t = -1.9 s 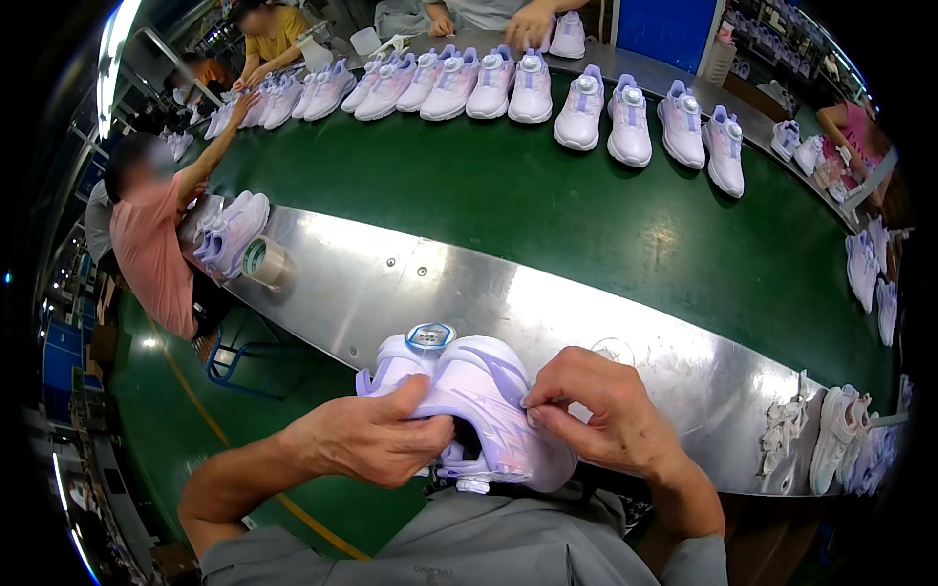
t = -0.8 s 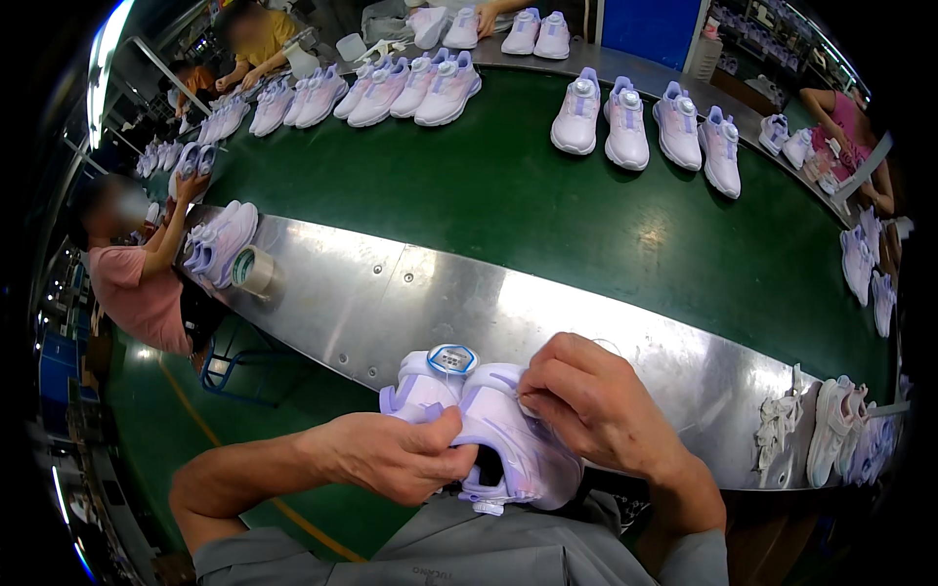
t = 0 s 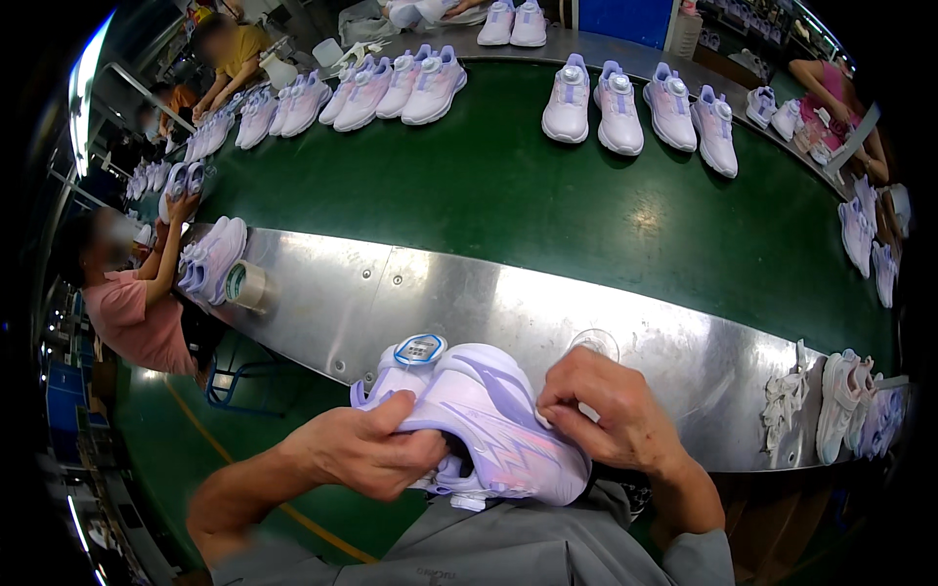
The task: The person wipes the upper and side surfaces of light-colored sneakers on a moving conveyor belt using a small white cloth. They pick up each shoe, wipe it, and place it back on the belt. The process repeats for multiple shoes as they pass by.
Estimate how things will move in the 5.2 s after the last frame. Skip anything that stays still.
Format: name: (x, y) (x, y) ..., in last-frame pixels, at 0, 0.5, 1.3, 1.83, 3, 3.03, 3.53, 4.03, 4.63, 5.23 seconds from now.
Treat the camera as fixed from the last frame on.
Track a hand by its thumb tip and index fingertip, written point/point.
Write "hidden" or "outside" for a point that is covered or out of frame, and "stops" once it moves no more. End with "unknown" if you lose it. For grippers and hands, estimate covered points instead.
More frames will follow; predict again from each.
pair of pink and lilac sneakers: (476, 422) (470, 414) (465, 411) (466, 411) (799, 182) (798, 182) (802, 175) stops
pair of pink and lilac sneakers: (592, 107) (592, 107) (592, 107) (592, 107) (592, 107) (592, 107) (592, 107) (608, 111) (629, 124) (632, 167)
small white cloth: (542, 418) (539, 428) (517, 413) hidden (624, 278) (625, 276) (634, 282) (640, 284) (642, 282) (648, 280)
left hand: (421, 440)/(424, 432) (414, 427)/(422, 424) (405, 429)/(413, 428) (407, 424)/(414, 418) (795, 152)/(793, 154) (795, 153)/(794, 154) (754, 100)/(764, 101) (587, 94)/(607, 73) (643, 108)/(614, 93) (583, 135)/(600, 134)
right hand: (553, 415)/(549, 407) (545, 424)/(547, 413) (524, 412)/(522, 399) (489, 356)/(489, 342) (625, 272)/(632, 270) (626, 275)/(632, 273) (637, 282)/(643, 279) (642, 279)/(646, 277) (644, 276)/(647, 275) (649, 273)/(654, 271)

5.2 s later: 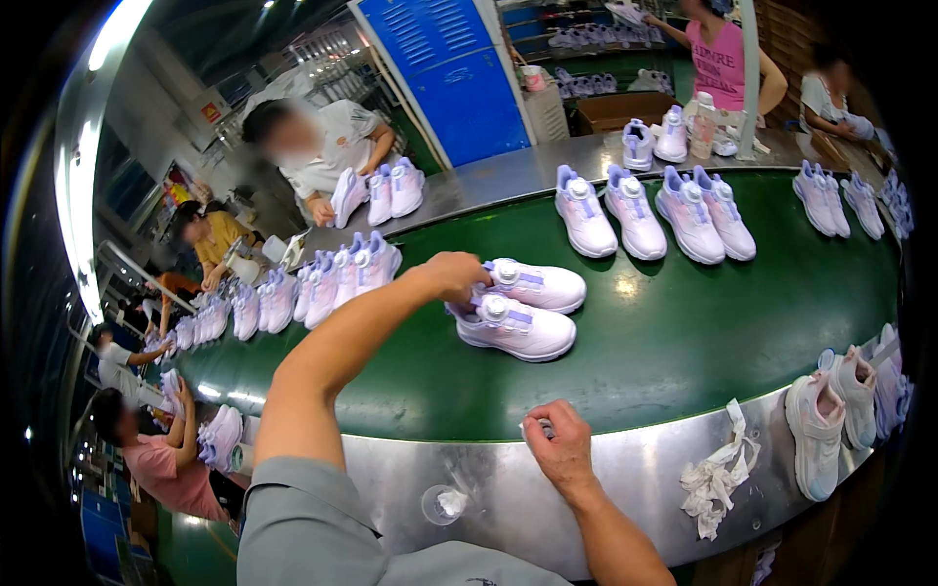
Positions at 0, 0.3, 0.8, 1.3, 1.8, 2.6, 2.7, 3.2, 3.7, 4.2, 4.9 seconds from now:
pair of pink and lilac sneakers: (520, 311) (510, 309) (365, 437) (369, 455) (363, 454) (358, 453) (359, 453) (356, 453) (355, 450) (358, 452) (317, 465)
small white cloth: (528, 428) (526, 427) (529, 419) (432, 507) (441, 502) (427, 508) (433, 503) (425, 501) hidden hidden (354, 486)
left hand: (467, 301)/(486, 290) (466, 306)/(466, 301) (336, 456)/(332, 454) (352, 478)/(344, 477) (352, 478)/(347, 478) (345, 477)/(338, 476) (345, 478)/(338, 477) (344, 476)/(338, 475) (341, 472)/(336, 473) (342, 473)/(336, 472) (299, 506)/(301, 494)
right hand: (528, 421)/(533, 418) (524, 415)/(529, 414) (532, 412)/(536, 407) (447, 510)/(440, 508) (454, 499)/(451, 498) (435, 508)/(430, 505) (438, 503)/(435, 499) (440, 500)/(431, 496) (445, 500)/(444, 497) (444, 507)/(440, 504) (353, 484)/(353, 467)

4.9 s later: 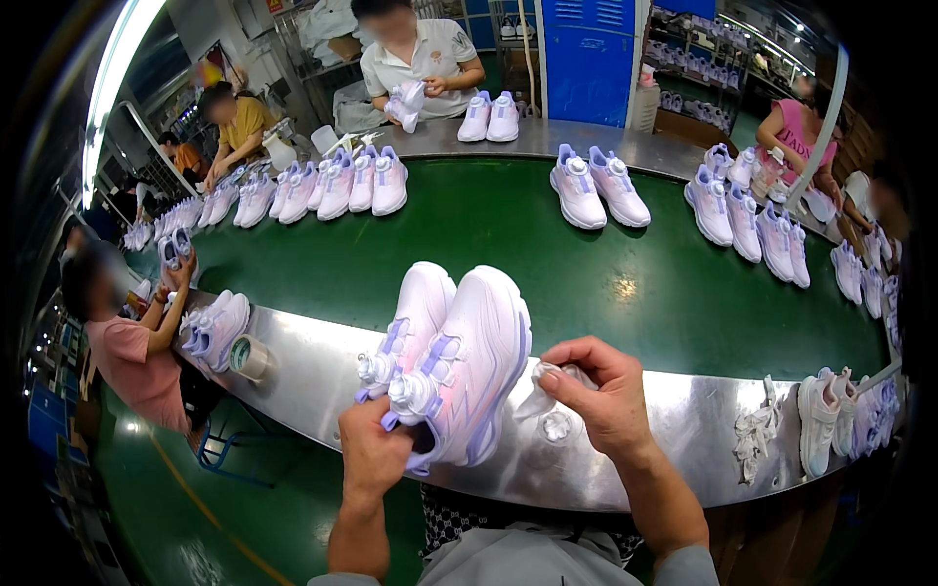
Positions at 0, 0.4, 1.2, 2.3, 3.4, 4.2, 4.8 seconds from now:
pair of pink and lilac sneakers: (447, 366) (454, 373) (449, 361) (412, 337) (393, 344) (332, 442) (346, 450)
small white cloth: (539, 384) (537, 359) (500, 409) (438, 364) (436, 347) (359, 402) (353, 426)
left hand: (408, 418)/(412, 403) (420, 426)/(418, 418) (421, 414)/(421, 402) (389, 378)/(389, 373) (363, 393)/(363, 381) (294, 450)/(295, 447) (311, 471)/(310, 463)
right hand: (541, 381)/(544, 361) (543, 357)/(546, 350) (507, 408)/(510, 400) (452, 368)/(448, 355) (443, 349)/(441, 338) (370, 406)/(361, 392) (367, 433)/(353, 417)

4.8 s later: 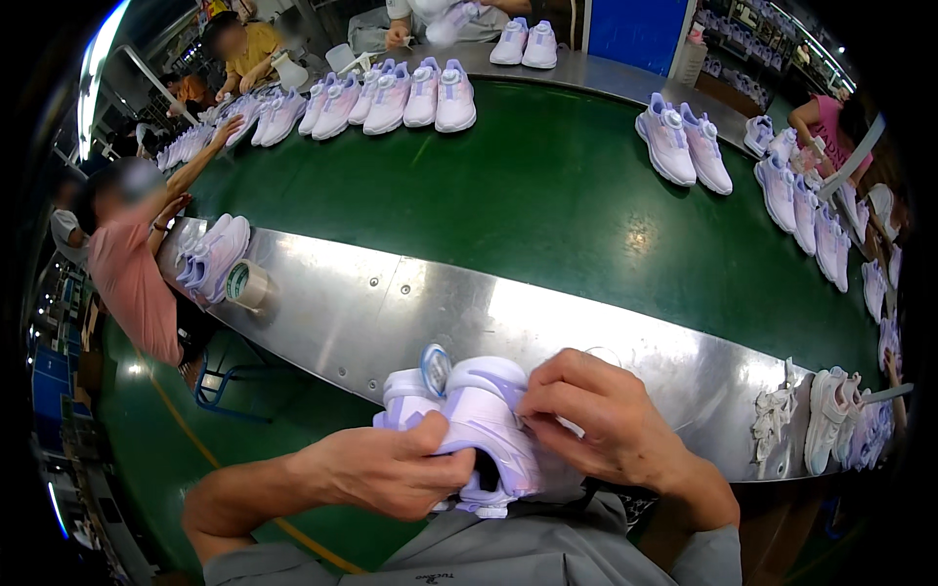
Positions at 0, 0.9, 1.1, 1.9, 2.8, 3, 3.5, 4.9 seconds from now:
pair of pink and lilac sneakers: (469, 432) (473, 451) (458, 433) (437, 402) (621, 197) (650, 198) (675, 210) (677, 209)
pair of pink and lilac sneakers: (683, 145) (683, 145) (683, 145) (683, 145) (683, 145) (683, 145) (690, 148) (772, 215)
small white cloth: (520, 420) (475, 396) (499, 404) (525, 418) (681, 283) (675, 286) (666, 293) (663, 278)
left hand: (430, 468)/(429, 459) (414, 479)/(418, 466) (401, 454)/(397, 452) (371, 420)/(379, 415) (560, 166)/(568, 159) (628, 162)/(630, 161) (658, 115)/(668, 107) (673, 208)/(656, 185)
right hand: (535, 426)/(526, 411) (503, 397)/(501, 389) (519, 409)/(513, 399) (540, 431)/(537, 420) (685, 280)/(685, 278) (680, 283)/(682, 283) (671, 284)/(676, 283) (667, 276)/(672, 275)

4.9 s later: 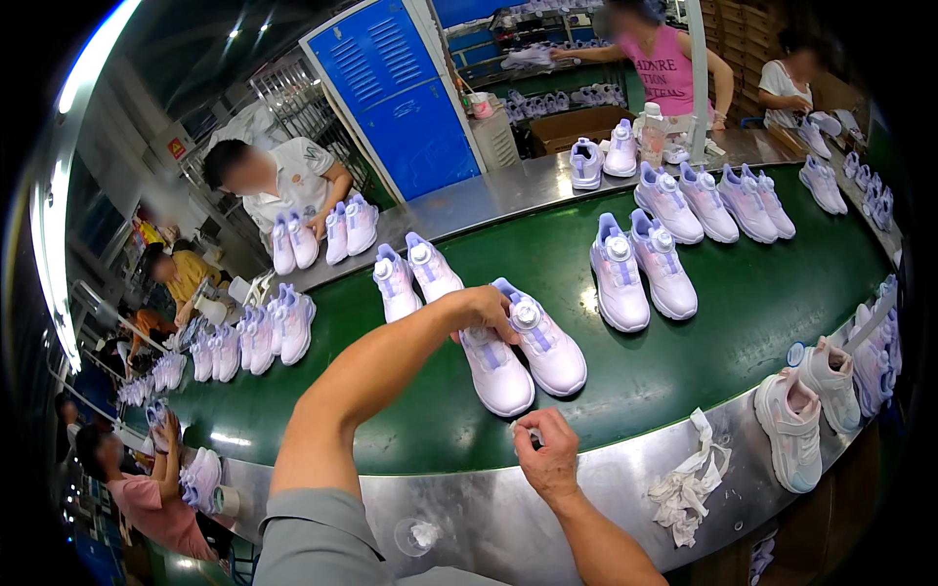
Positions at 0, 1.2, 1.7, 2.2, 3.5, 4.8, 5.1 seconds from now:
pair of pink and lilac sneakers: (522, 349) (533, 234) stops
pair of pink and lilac sneakers: (642, 272) (643, 290) (569, 294) (338, 495) (287, 495) (290, 504) (282, 496)
small white cloth: (517, 431) (523, 441) (520, 424) (443, 510) (317, 544) (302, 512) (301, 539)
left hand: (522, 347)/(512, 322) (605, 253)/(629, 256) (523, 287)/(512, 281) (313, 513)/(307, 513) (287, 535)/(290, 524) (286, 542)/(286, 530) (280, 532)/(286, 525)
right hand: (522, 426)/(525, 424) (513, 431)/(515, 428) (520, 422)/(522, 419) (449, 507)/(449, 498) (325, 548)/(319, 539) (309, 515)/(300, 512) (314, 545)/(299, 539)

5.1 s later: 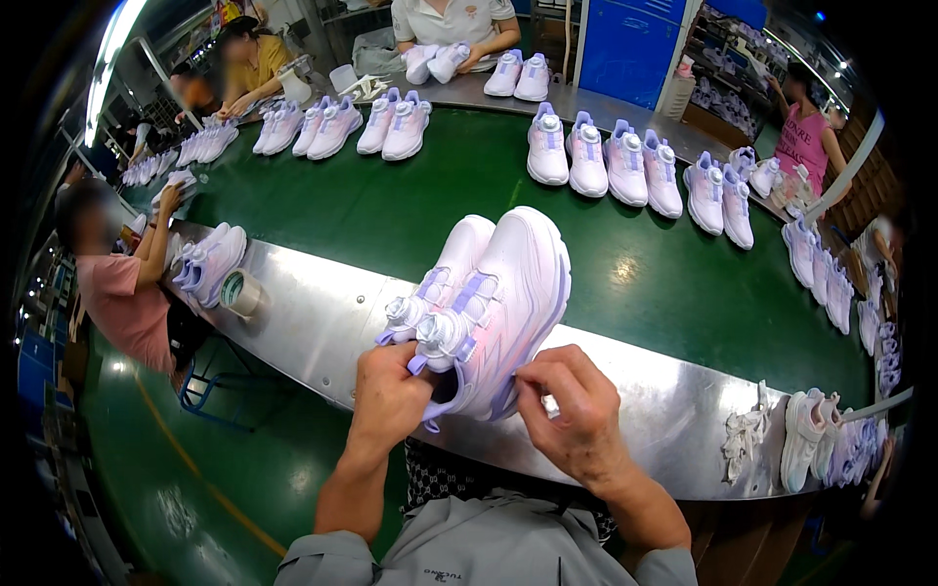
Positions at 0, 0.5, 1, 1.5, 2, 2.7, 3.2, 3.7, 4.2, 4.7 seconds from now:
pair of pink and lilac sneakers: (481, 312) (463, 291) (454, 287) (456, 291) (418, 329) (391, 404) (387, 408) (380, 394) (385, 353) (396, 352)
small white cloth: (514, 378) (493, 394) (498, 370) (495, 346) (546, 273) (418, 397) (397, 378) (408, 368) (504, 369) (481, 365)
left hand: (436, 363)/(442, 354) (431, 335)/(435, 330) (423, 340)/(431, 327) (420, 340)/(425, 334) (351, 380)/(345, 366) (347, 424)/(347, 420) (345, 428)/(344, 421) (325, 409)/(326, 403) (303, 359)/(308, 351) (316, 347)/(325, 342)
right hand: (525, 388)/(527, 376) (504, 407)/(499, 395) (508, 376)/(508, 365) (502, 351)/(502, 338) (559, 250)/(559, 243) (433, 402)/(424, 389) (414, 386)/(405, 372) (425, 385)/(415, 368) (510, 406)/(495, 396) (500, 391)/(494, 376)

